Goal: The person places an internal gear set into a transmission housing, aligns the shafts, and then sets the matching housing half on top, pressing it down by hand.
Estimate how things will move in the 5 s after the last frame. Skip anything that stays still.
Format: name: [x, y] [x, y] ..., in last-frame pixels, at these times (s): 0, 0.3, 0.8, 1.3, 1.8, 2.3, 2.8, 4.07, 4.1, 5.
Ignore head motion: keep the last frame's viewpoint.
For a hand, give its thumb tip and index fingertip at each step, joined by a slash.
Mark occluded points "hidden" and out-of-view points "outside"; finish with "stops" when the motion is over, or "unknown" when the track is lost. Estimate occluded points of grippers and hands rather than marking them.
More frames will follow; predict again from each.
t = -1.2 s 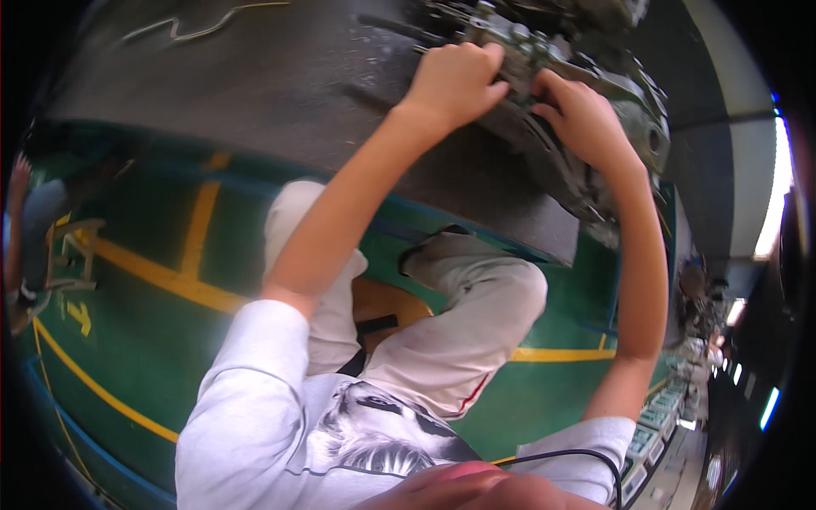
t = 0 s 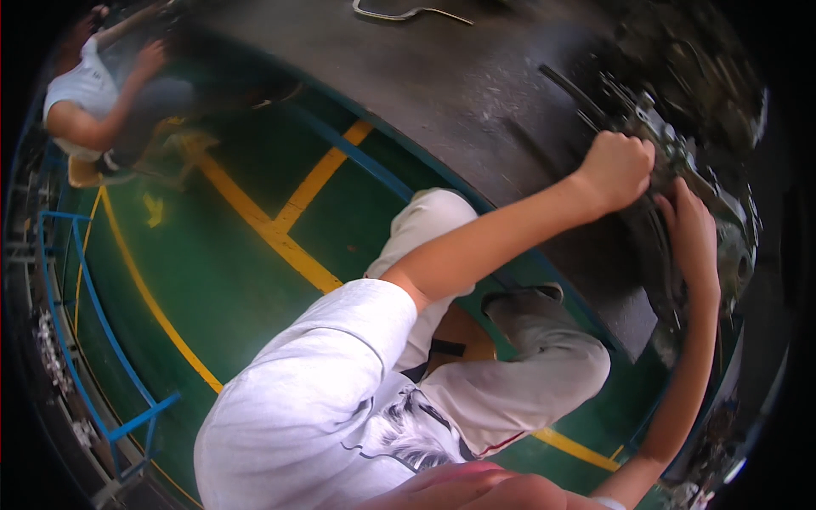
left hand: [643, 173]/[633, 157] [634, 156]/[622, 141] [639, 156]/[625, 142] [640, 158]/[623, 146] [640, 161]/[626, 148] [640, 170]/[627, 150] [637, 174]/[625, 153] [632, 164]/[623, 148] [633, 166]/[624, 149] [632, 154]/[612, 135]
right hand: [662, 192]/[672, 191] [660, 194]/[664, 183] [659, 189]/[663, 181] [656, 192]/[666, 190] [656, 196]/[658, 186] [660, 200]/[661, 187] [656, 200]/[663, 187] [661, 199]/[665, 185] [661, 200]/[664, 185] [644, 187]/[647, 176]

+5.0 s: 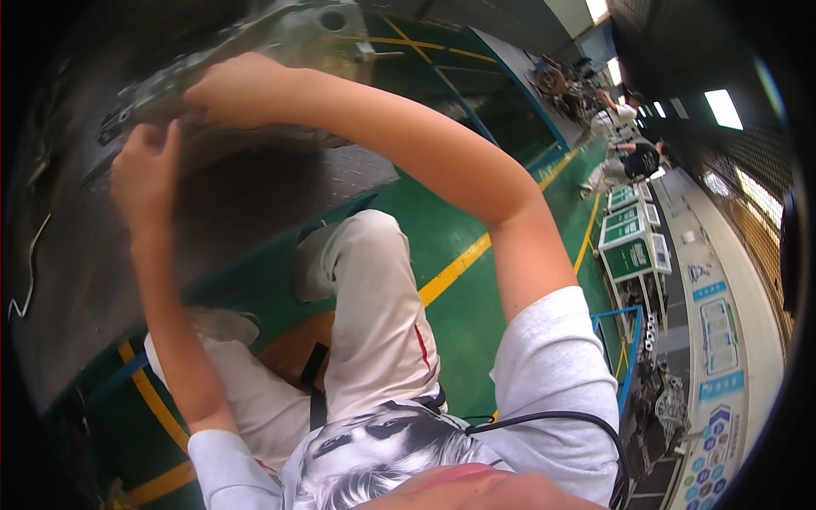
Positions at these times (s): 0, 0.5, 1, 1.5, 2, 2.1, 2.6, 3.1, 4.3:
gray metal transmission housing: [255, 66] [263, 75] [260, 74] [262, 75] [262, 85] [260, 84] [258, 86] [264, 90] [265, 92]
left hand: [176, 122]/[159, 134] [182, 123]/[166, 132] [186, 120]/[167, 135] [189, 123]/[175, 134] [193, 120]/[178, 136] [195, 122]/[179, 138] stops
right hand: [217, 116]/[212, 106] [220, 130]/[224, 115] [227, 119]/[232, 113] [224, 120]/[232, 110] [229, 111]/[242, 100] [229, 111]/[242, 100] [228, 102]/[243, 96] [262, 20]/[265, 13] [263, 27]/[267, 17]

